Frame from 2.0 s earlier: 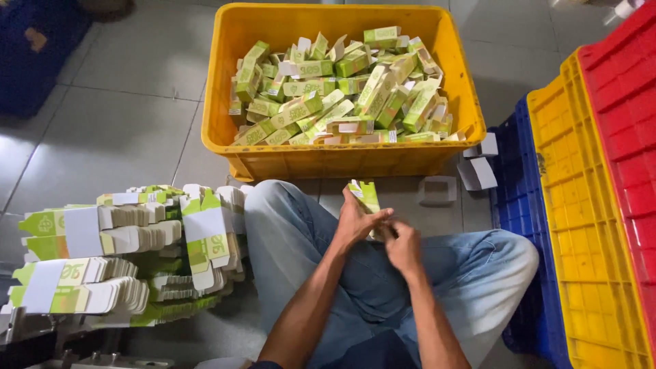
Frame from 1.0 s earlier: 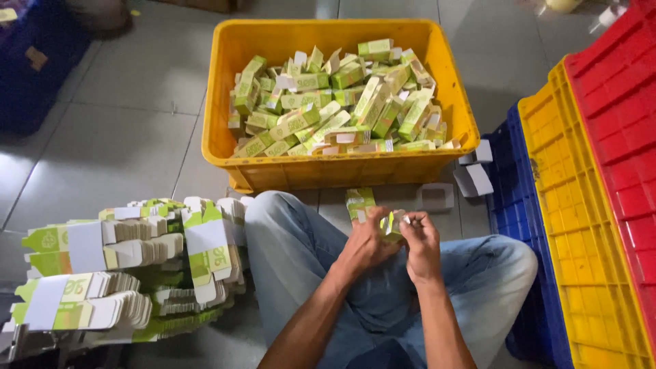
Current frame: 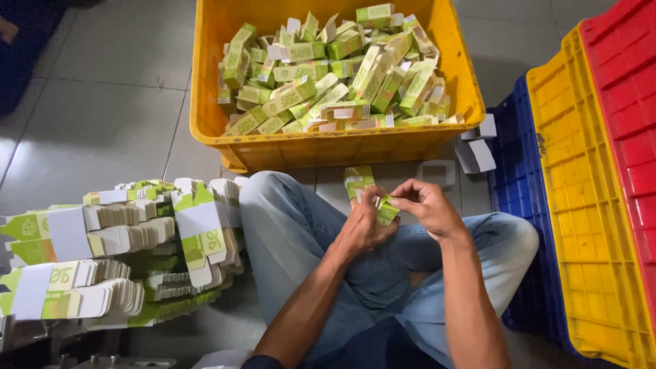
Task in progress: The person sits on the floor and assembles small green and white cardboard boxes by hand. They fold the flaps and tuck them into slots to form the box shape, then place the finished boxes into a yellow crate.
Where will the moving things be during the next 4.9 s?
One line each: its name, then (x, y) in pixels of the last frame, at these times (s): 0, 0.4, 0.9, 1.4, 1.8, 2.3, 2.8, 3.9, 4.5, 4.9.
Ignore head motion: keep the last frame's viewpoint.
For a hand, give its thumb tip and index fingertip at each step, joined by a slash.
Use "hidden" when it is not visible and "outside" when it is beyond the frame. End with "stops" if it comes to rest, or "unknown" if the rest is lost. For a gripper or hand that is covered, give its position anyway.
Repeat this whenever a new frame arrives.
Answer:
small green and white cardboard box: (385, 209) (385, 209) (379, 209) (380, 203) (394, 137) (360, 120) stops
small green and white cardboard box: (359, 181) (359, 181) (359, 181) (359, 181) (359, 181) (359, 181) (385, 195) (381, 201) (376, 203) (377, 206)
left hand: (398, 222)/(381, 196) (395, 224)/(381, 195) (389, 223)/(377, 189) (391, 223)/(376, 181) (381, 202)/(345, 166) (376, 202)/(358, 171) (380, 198)/(354, 170) (388, 214)/(378, 191) (393, 216)/(373, 192) (393, 216)/(373, 191)
right hand: (389, 202)/(392, 196) (394, 199)/(393, 197) (391, 212)/(384, 204) (383, 212)/(382, 191) (401, 159)/(415, 154) (376, 200)/(384, 209) (392, 202)/(397, 204) (388, 196)/(388, 194) stops

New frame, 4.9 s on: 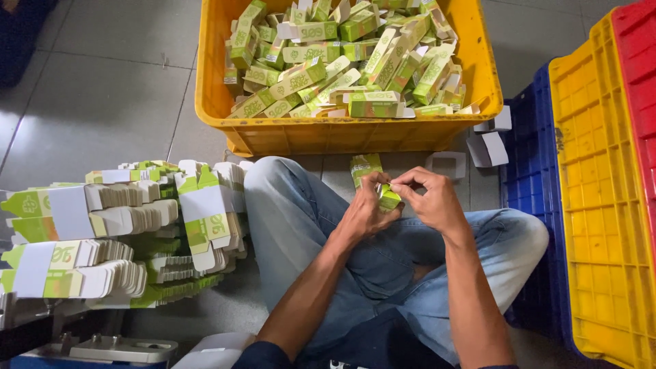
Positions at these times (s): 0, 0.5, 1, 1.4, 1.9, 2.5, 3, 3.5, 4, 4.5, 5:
small green and white cardboard box: (388, 197) (385, 194) (389, 184) (388, 180) (381, 184) (437, 159) (381, 2) stops
small green and white cardboard box: (366, 167) (366, 167) (366, 167) (366, 167) (366, 167) (366, 167) (366, 167) (384, 188) (391, 183) (404, 193) (389, 197)
left hand: (400, 206)/(381, 180) (394, 206)/(380, 176) (399, 201)/(375, 169) (390, 198)/(389, 177) (386, 197)/(385, 191) (380, 188)/(366, 155) (379, 183)/(370, 167) (382, 190)/(370, 173) (385, 188)/(375, 178) (389, 204)/(385, 177) (395, 206)/(382, 185)
right hand: (392, 187)/(393, 187) (389, 204)/(387, 187) (393, 198)/(407, 165) (393, 197)/(412, 171) (387, 195)/(389, 178) (436, 174)/(455, 190) (382, 193)/(399, 182) (382, 196)/(386, 193) (389, 204)/(394, 194) (394, 194)/(399, 185) (395, 189)/(397, 181)

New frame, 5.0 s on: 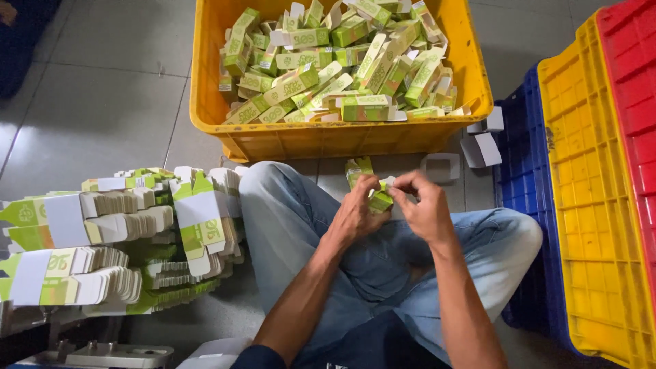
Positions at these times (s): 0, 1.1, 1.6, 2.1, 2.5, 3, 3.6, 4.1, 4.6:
small green and white cardboard box: (380, 198) (372, 197) (401, 172) (334, 99) (295, 56) stops
small green and white cardboard box: (359, 170) (359, 170) (359, 170) (359, 170) (369, 189) (372, 179) (393, 191) (384, 192) (378, 194)
left hand: (391, 208)/(378, 188) (387, 212)/(371, 183) (396, 212)/(360, 165) (370, 186)/(349, 160) (371, 189)/(355, 164) (384, 199)/(366, 174) (383, 207)/(381, 184) (396, 207)/(381, 192) (392, 208)/(374, 182)
right hand: (390, 191)/(392, 184) (384, 193)/(378, 191) (410, 181)/(430, 182) (371, 187)/(389, 178) (375, 200)/(382, 195) (374, 218)/(375, 211) (385, 195)/(394, 186) (392, 190)/(389, 192) (382, 192)/(386, 185)

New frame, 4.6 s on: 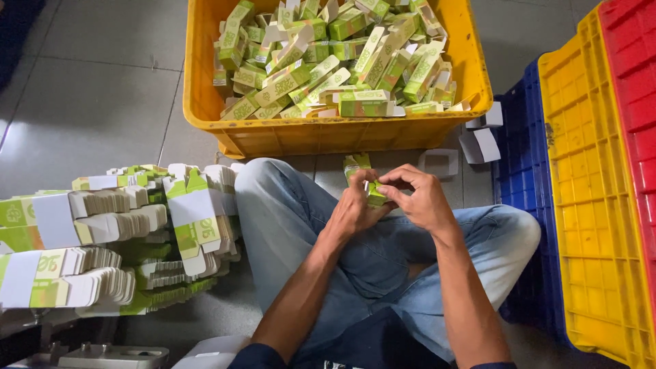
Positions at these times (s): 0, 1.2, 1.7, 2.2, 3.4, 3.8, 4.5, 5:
small green and white cardboard box: (375, 192) (337, 18) (250, 6) stops
small green and white cardboard box: (357, 165) (357, 165) (357, 165) (367, 183) (381, 186) (383, 190) (378, 195) (376, 196)
left hand: (389, 205)/(370, 178) (379, 187)/(345, 153) (371, 185)/(352, 157) (373, 185)/(355, 158) (390, 203)/(373, 187) (382, 203)/(380, 178) (387, 210)/(380, 186) (390, 210)/(376, 179)
right hand: (379, 188)/(383, 181) (380, 125)/(383, 109) (370, 185)/(380, 192) (376, 193)/(381, 189) (386, 196)/(386, 186) (384, 192)/(387, 182) (389, 185)/(393, 177) (383, 187)/(385, 186)

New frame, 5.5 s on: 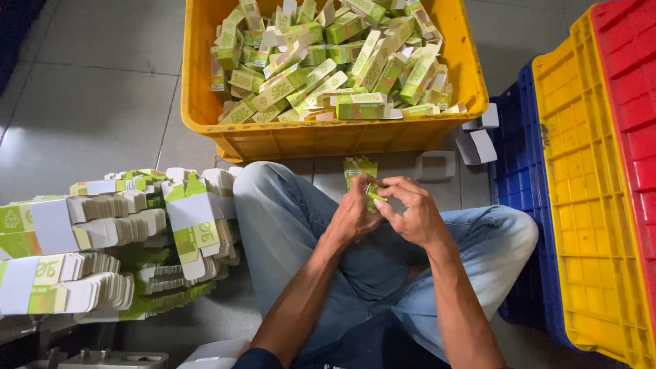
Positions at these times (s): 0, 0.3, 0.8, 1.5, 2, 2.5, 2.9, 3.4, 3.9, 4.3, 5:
small green and white cardboard box: (375, 197) (381, 191) (369, 47) (302, 56) stops
small green and white cardboard box: (360, 169) (360, 169) (360, 169) (368, 184) (366, 175) (376, 184) (382, 185) (384, 188) (388, 192) stops
left hand: (385, 210)/(372, 180) (391, 205)/(373, 174) (387, 196)/(357, 161) (375, 191)/(359, 162) (391, 194)/(355, 165) (386, 201)/(371, 180) (390, 203)/(378, 181) (389, 207)/(377, 175) (396, 210)/(388, 188) (394, 209)/(376, 180) (395, 212)/(381, 180)
right hand: (375, 200)/(377, 195) (384, 197)/(395, 187) (394, 133)/(403, 120) (374, 196)/(377, 193) (379, 198)/(379, 198) (385, 193)/(389, 180) (390, 187)/(391, 179) (389, 188)/(395, 180) (394, 185)/(390, 186) (390, 187)/(389, 185) (389, 187)/(390, 186)

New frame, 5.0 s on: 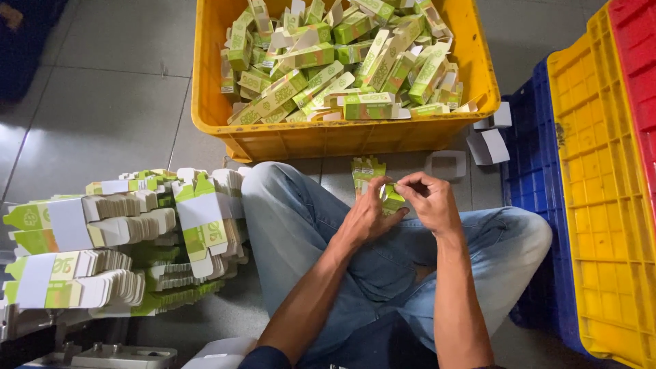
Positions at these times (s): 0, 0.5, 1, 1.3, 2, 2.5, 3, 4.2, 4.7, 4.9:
small green and white cardboard box: (392, 198) (386, 198) (383, 194) (394, 176) (379, 181) (377, 180) (379, 184) (383, 189) (389, 184) (438, 154)
left hand: (402, 213)/(388, 181) (399, 213)/(386, 177) (394, 209)/(381, 171) (398, 201)/(375, 168) (385, 193)/(384, 181) (381, 192)/(381, 180) (384, 196)/(386, 188) (378, 193)/(390, 191) (392, 198)/(379, 181) (374, 183)/(361, 160)
right hand: (396, 189)/(397, 187) (396, 193)/(392, 193) (384, 199)/(381, 186) (397, 189)/(417, 167) (393, 193)/(397, 171) (388, 193)/(394, 174) (390, 195)/(401, 169) (391, 200)/(409, 173) (396, 195)/(400, 179) (436, 174)/(457, 185)

